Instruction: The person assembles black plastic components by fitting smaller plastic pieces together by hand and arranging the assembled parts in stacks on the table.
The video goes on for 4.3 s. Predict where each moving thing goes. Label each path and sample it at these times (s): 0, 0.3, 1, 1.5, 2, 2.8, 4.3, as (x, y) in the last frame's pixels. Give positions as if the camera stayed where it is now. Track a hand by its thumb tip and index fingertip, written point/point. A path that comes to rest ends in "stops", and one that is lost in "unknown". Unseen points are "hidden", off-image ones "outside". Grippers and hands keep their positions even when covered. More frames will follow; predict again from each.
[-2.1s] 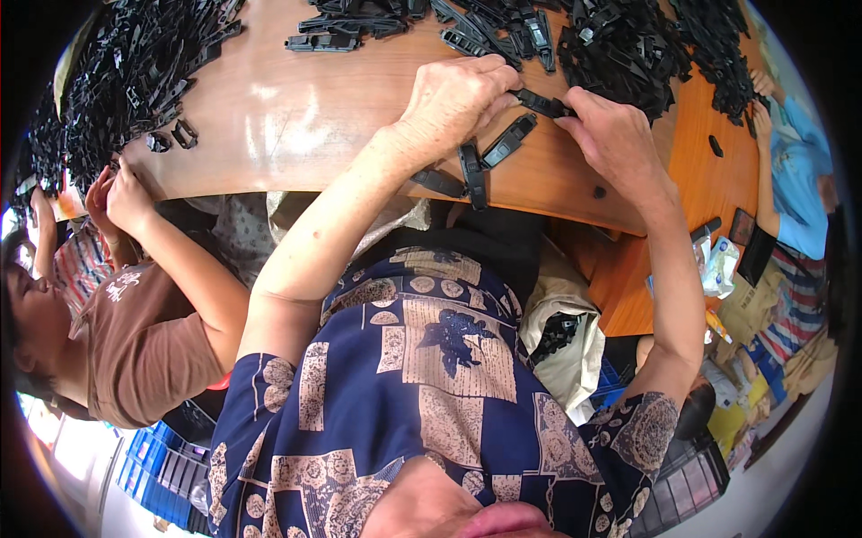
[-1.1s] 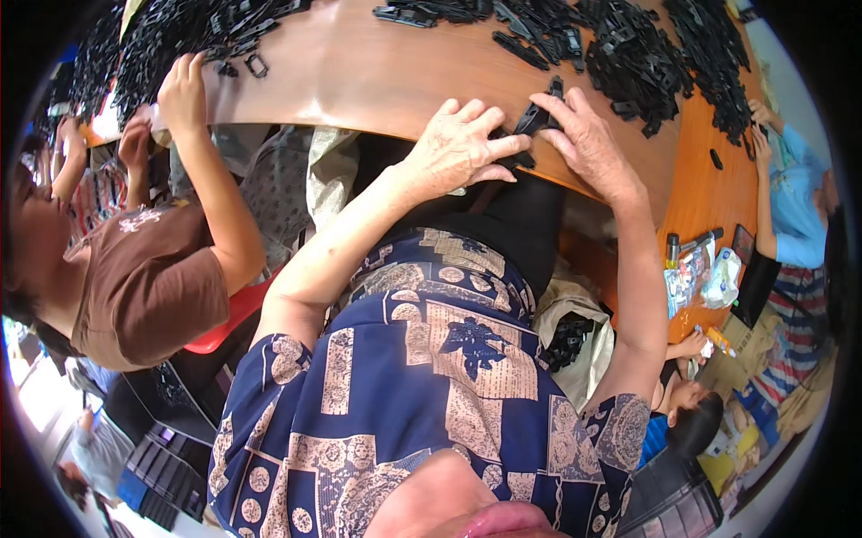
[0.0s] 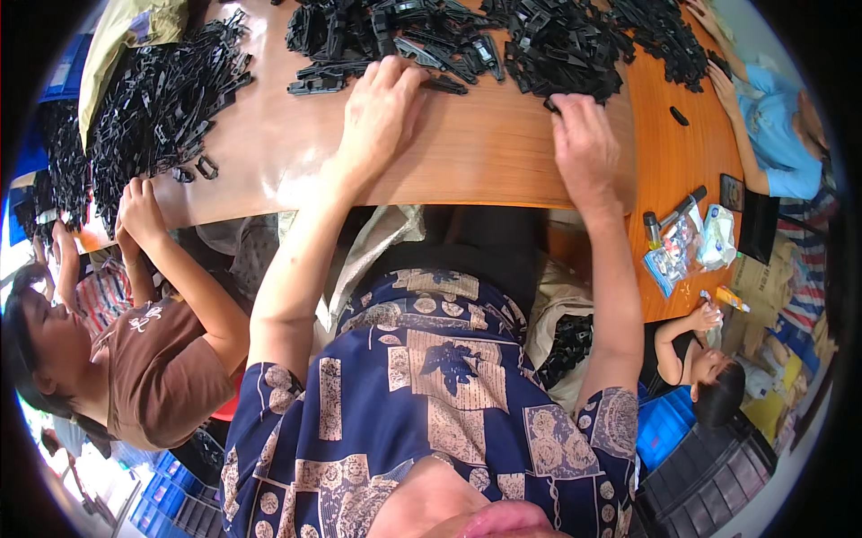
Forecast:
long black plastic buckle: (443, 85) (436, 99) (449, 149) (445, 147) (443, 149) stops
small black plastic clip: hidden (545, 104) (524, 104) (518, 115) (480, 150) hidden hidden
left hand: (418, 99)/(420, 83) (425, 133)/(425, 121) (423, 148)/(440, 126) (432, 149)/(431, 130) (432, 155)/(430, 139) (423, 64)/(436, 42) (439, 120)/(442, 105)
right hand: (558, 117)/(556, 99) (558, 112)/(541, 93) (523, 116)/(530, 105) (522, 124)/(527, 107) (482, 163)/(493, 153) (506, 122)/(489, 104) (487, 123)/(495, 109)

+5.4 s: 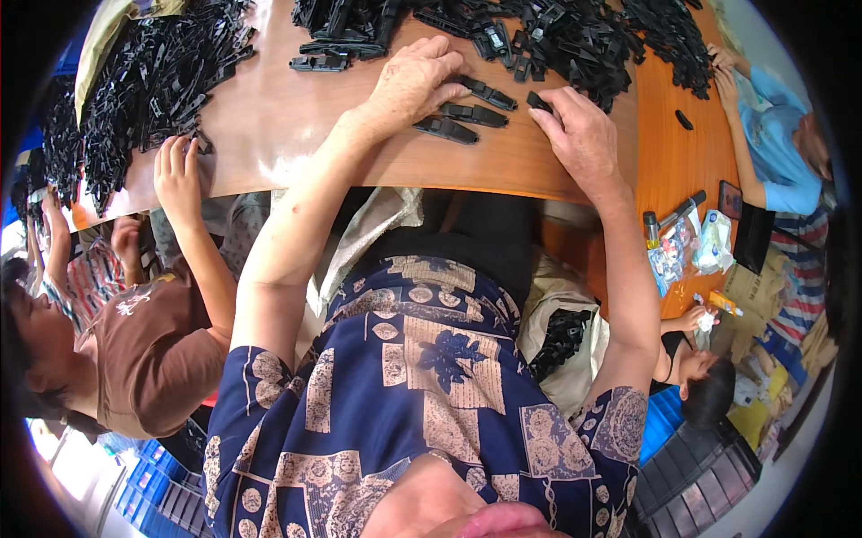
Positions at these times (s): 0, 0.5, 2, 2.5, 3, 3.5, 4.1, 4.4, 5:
long black plastic buckle: (446, 129) (446, 129) (446, 129) (446, 129) (446, 129) (446, 129) (435, 139) (359, 191) hidden
long black plastic buckle: (473, 114) (473, 114) (473, 114) (473, 114) (473, 114) (473, 114) (456, 129) (359, 173) hidden
long black plastic buckle: (485, 91) (480, 92) (501, 122) (501, 122) (501, 122) (501, 122) hidden hidden hidden
long black plastic buckle: hidden hidden (470, 76) (483, 81) (479, 76) (488, 77) (461, 92) (362, 132) hidden
small black plastic clip: (539, 102) (500, 95) hidden hidden hidden hidden hidden hidden hidden
small black plastic clip: hidden hidden (505, 102) (507, 85) (498, 75) (505, 79) hidden hidden hidden
left hand: (465, 88)/(467, 67) (467, 95)/(467, 82) (447, 67)/(469, 52) (458, 79)/(463, 61) (462, 75)/(462, 59) (460, 74)/(461, 62) (424, 188)/(417, 181) (396, 192)/(391, 182) (321, 140)/(313, 112)
right hand: (535, 113)/(544, 105) (495, 103)/(516, 99) (508, 111)/(519, 103) (506, 91)/(518, 83) (494, 84)/(507, 76) (499, 87)/(514, 79) (476, 101)/(484, 85) (382, 137)/(382, 121) (457, 132)/(455, 118)

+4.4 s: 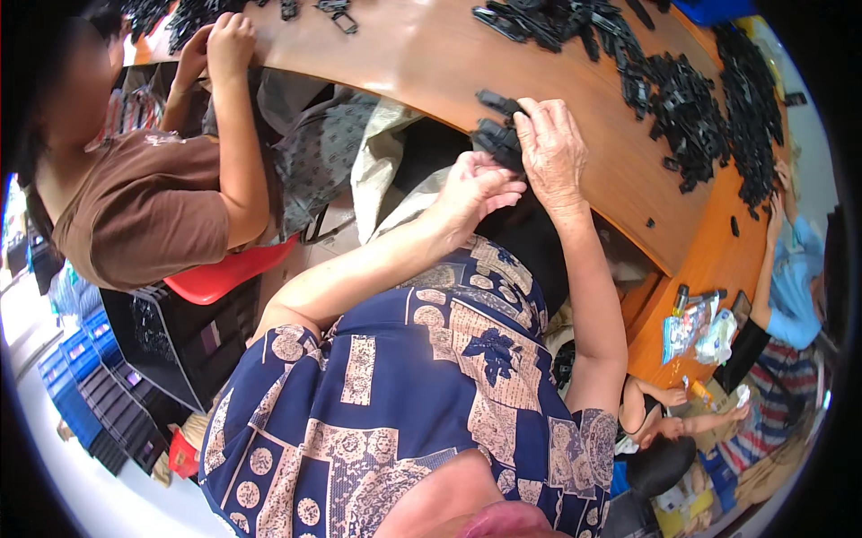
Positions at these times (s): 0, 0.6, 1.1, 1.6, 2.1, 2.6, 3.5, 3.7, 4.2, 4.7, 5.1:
long black plastic buckle: hidden hidden (557, 79) (583, 135) (594, 162) stops
long black plastic buckle: hidden hidden (579, 92) (605, 121) (605, 121) (605, 121) (616, 133) (615, 148) stops
long black plastic buckle: hidden hidden (584, 79) (604, 93) stops
small black plastic clip: hidden hidden (664, 170) (641, 170) (639, 177) (599, 175) hidden hidden hidden hidden hidden
small black plastic clip: hidden hidden hidden hidden hidden hidden hidden (644, 134) (647, 178) (622, 164) hidden
left hand: (506, 170)/(500, 160) (463, 89)/(471, 61) (520, 83)/(543, 64) (540, 134)/(566, 122) (560, 155)/(584, 146) (565, 152)/(572, 140) (589, 125)/(600, 117) (590, 139)/(602, 129) (583, 136)/(588, 120) (588, 142)/(596, 130) (577, 115)/(580, 99)
right hand: (515, 117)/(522, 105) (582, 148)/(587, 135) (671, 186)/(668, 164) (636, 173)/(645, 163) (634, 184)/(642, 177) (594, 184)/(611, 185) (640, 122)/(649, 120) (639, 137)/(647, 127) (645, 183)/(654, 177) (615, 169)/(628, 170) (660, 140)/(671, 138)

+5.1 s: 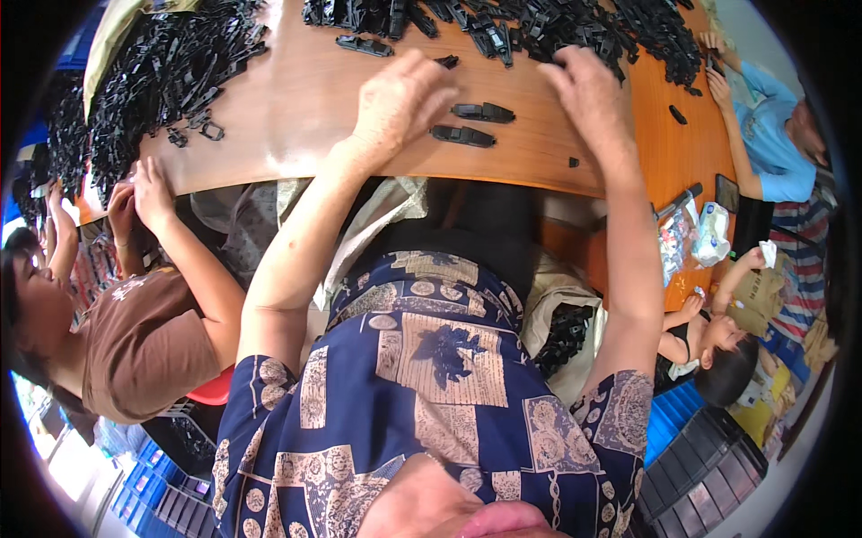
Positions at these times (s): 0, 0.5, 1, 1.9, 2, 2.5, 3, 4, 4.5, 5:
long black plastic buckle: (443, 62) (469, 65) (469, 88) (497, 93) (501, 94) (496, 91) (496, 111) (496, 111) (496, 111) (483, 113)
long black plastic buckle: hidden hidden hidden hidden hidden hidden (483, 44) (502, 94) (506, 97) (487, 95)
small black plastic clip: hidden hidden (558, 92) (545, 113) (547, 111) (515, 100) hidden hidden hidden hidden
small black plastic clip: hidden (539, 72) (539, 72) (539, 72) (539, 72) (539, 72) (539, 70) (543, 96) (522, 95) hidden
left hand: (446, 96)/(441, 79) (451, 74)/(451, 56) (453, 76)/(481, 66) (476, 97)/(480, 79) (480, 98)/(483, 81) (483, 101)/(488, 87) (470, 48)/(478, 32) (480, 90)/(482, 72) (487, 94)/(489, 83) (463, 156)/(469, 117)
right hand: (546, 72)/(558, 63) (551, 76)/(556, 69) (561, 108)/(568, 100) (546, 119)/(550, 103) (548, 117)/(553, 103) (513, 109)/(528, 102) (544, 77)/(545, 65) (542, 108)/(547, 95) (523, 105)/(534, 100) (506, 110)/(505, 95)

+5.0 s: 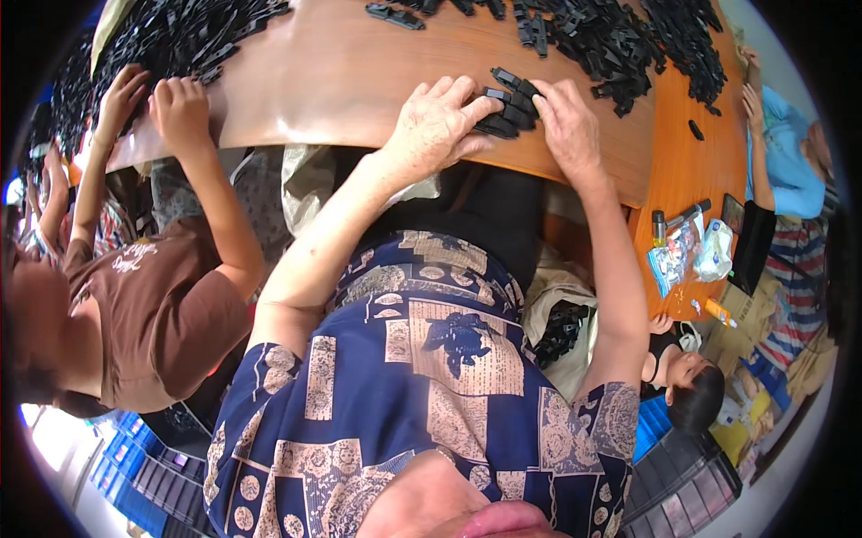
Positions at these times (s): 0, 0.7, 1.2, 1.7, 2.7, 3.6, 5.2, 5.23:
long black plastic buckle: hidden hidden hidden (489, 82) (500, 125) stops
small black plastic clip: hidden hidden hidden (512, 59) (509, 59) (509, 59) (552, 68) (552, 70)
left hand: (485, 140)/(496, 102) (383, 162)/(383, 150) (501, 32)/(538, 29) (458, 84)/(489, 59) (469, 131)/(474, 112) (482, 104)/(496, 83) (476, 90)/(479, 71) (477, 91)/(479, 72)
right hand: (532, 100)/(532, 85) (432, 152)/(430, 138) (623, 118)/(623, 101) (604, 94)/(598, 85) (528, 141)/(542, 130) (525, 75)/(523, 60) (543, 78)/(557, 70) (543, 79)/(557, 71)

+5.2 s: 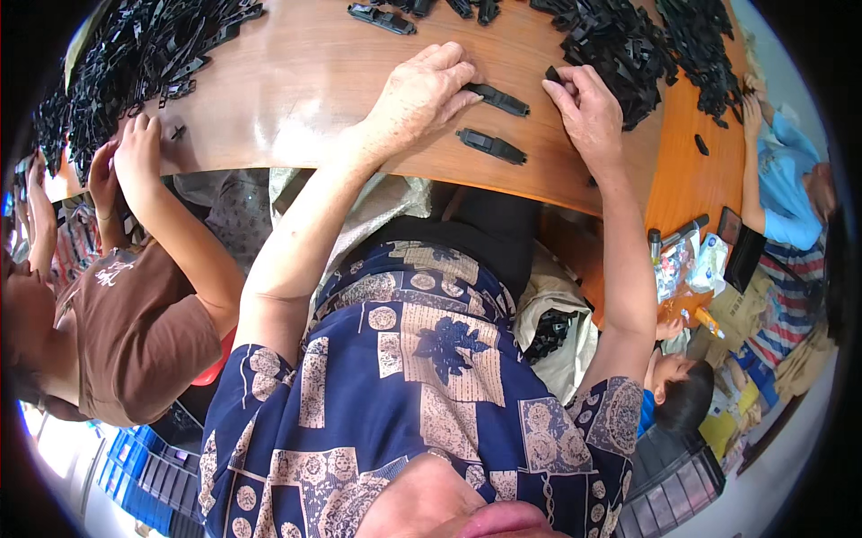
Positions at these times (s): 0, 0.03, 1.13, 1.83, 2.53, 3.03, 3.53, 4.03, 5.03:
long black plastic buckle: (381, 19) (381, 19) (381, 19) (485, 64) (517, 74) (520, 94) stops
long black plastic buckle: hidden hidden hidden hidden hidden (489, 2) (495, 8) (499, 38) (526, 77)
small black plastic clip: hidden hidden (554, 50) (536, 65) (536, 88) hidden hidden hidden hidden
small black plastic clip: hidden hidden hidden hidden hidden hidden (596, 52) (559, 93) (545, 89)
left hand: (470, 98)/(474, 77) (471, 99)/(474, 78) (360, 29)/(368, 4) (463, 61)/(493, 45) (493, 68)/(493, 50) (492, 88)/(492, 65) (490, 23)/(490, 5) (471, 41)/(478, 23) (506, 72)/(509, 54)
right hand: (542, 85)/(558, 76) (542, 86)/(558, 77) (553, 58)/(566, 54) (531, 78)/(548, 71) (533, 95)/(554, 94) (544, 60)/(557, 52) (581, 55)/(592, 45) (569, 93)/(581, 88) (547, 98)/(566, 99)

